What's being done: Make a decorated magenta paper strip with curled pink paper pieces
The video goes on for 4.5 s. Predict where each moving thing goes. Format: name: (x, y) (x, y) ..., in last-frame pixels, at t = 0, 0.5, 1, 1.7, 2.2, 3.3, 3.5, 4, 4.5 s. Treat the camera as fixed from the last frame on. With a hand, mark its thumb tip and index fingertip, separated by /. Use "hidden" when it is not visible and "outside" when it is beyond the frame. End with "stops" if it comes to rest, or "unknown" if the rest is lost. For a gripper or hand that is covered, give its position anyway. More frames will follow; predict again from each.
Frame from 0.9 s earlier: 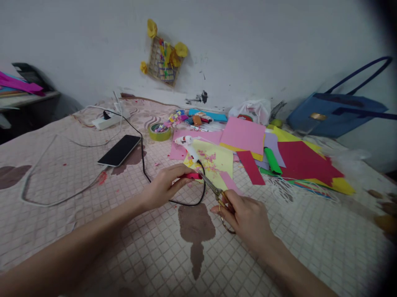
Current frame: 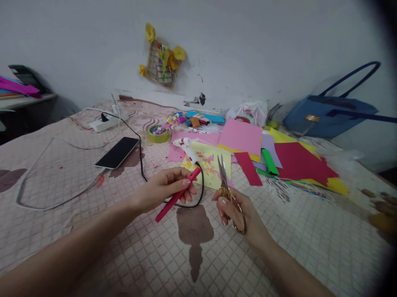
magenta paper strip with dark dots: (178, 195) (183, 223) (184, 226) (186, 221) (189, 201) (193, 202) (196, 198) stops
gold-handled scissors: (226, 191) (222, 185) (224, 183) (237, 172) (236, 175) stops
left hand: (192, 182)/(194, 184) (205, 207)/(204, 208) (203, 204)/(204, 206) (199, 198)/(201, 195) (190, 181)/(193, 179) (194, 185)/(198, 183) (195, 190)/(203, 183) (193, 184)/(201, 185) (193, 182)/(195, 188)
right hand: (219, 198)/(216, 202) (214, 192)/(214, 206) (223, 182)/(212, 194) (238, 177)/(242, 175) (193, 211)/(195, 221) (194, 214)/(191, 217) (198, 209)/(193, 214) (199, 210)/(193, 215) (202, 205)/(191, 212)

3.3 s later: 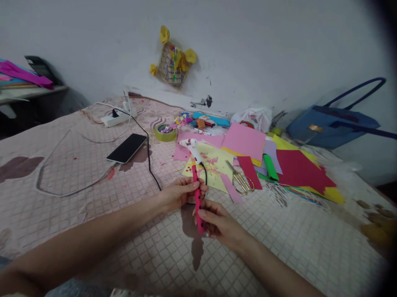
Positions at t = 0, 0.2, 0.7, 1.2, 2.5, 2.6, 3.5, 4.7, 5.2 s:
left hand: (200, 184)/(204, 182) (201, 188)/(208, 182) (199, 182)/(206, 184) (199, 181)/(201, 186) (200, 182)/(197, 191) (200, 184)/(196, 193) (195, 185)/(199, 187) stops
right hand: (199, 210)/(195, 213) (203, 206)/(198, 209) (204, 206)/(197, 211) (207, 202)/(196, 208) (200, 209)/(203, 214) stops

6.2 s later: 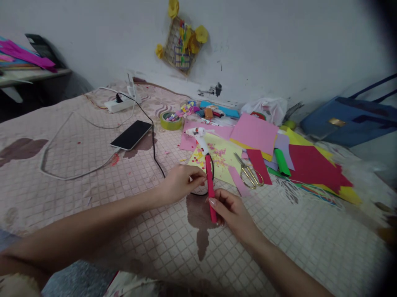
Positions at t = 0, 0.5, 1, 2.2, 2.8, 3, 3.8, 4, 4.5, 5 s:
magenta paper strip with dark dots: (211, 189) (214, 187) (211, 187) (207, 201) (191, 202) (186, 203) (177, 180) (172, 173) stops
left hand: (203, 180)/(207, 182) (206, 182)/(208, 186) (214, 190)/(209, 195) (212, 176)/(205, 182) (211, 179)/(201, 183) (209, 183)/(199, 186) (192, 161)/(189, 160) (186, 156)/(182, 155) (181, 150)/(179, 155) (180, 146)/(178, 150)
right hand: (210, 198)/(214, 208) (213, 196)/(213, 204) (208, 201)/(213, 207) (205, 202)/(206, 211) (225, 183)/(224, 186) (221, 188)/(225, 193) (220, 193)/(216, 196) (220, 193)/(216, 196) (224, 190)/(221, 193) (255, 151)/(253, 150)

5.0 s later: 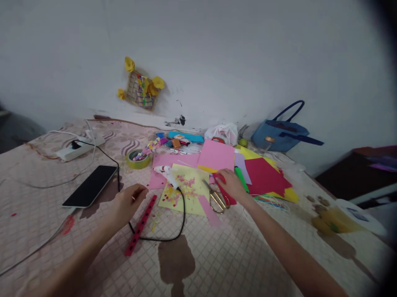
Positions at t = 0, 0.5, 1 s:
right hand: (218, 178)/(216, 177) (215, 171)/(215, 166) (217, 171)/(217, 167)

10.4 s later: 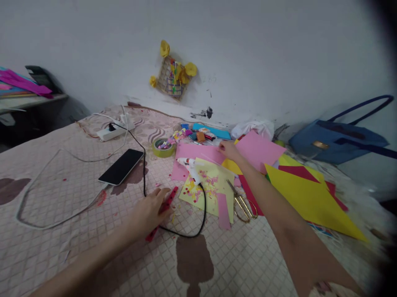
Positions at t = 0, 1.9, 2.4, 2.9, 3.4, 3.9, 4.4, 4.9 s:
large pink rectangular paper sheet: (201, 153) (259, 257) (233, 270) (233, 287) (258, 250) (237, 278) (213, 250) (212, 249)
left hand: (170, 207)/(171, 192) (210, 284)/(209, 231) (187, 278)/(187, 231) unknown
right hand: (217, 149)/(218, 147) (278, 217)/(275, 219) (281, 265)/(270, 259) (271, 265)/(263, 250) (298, 248)/(293, 240) outside outside outside

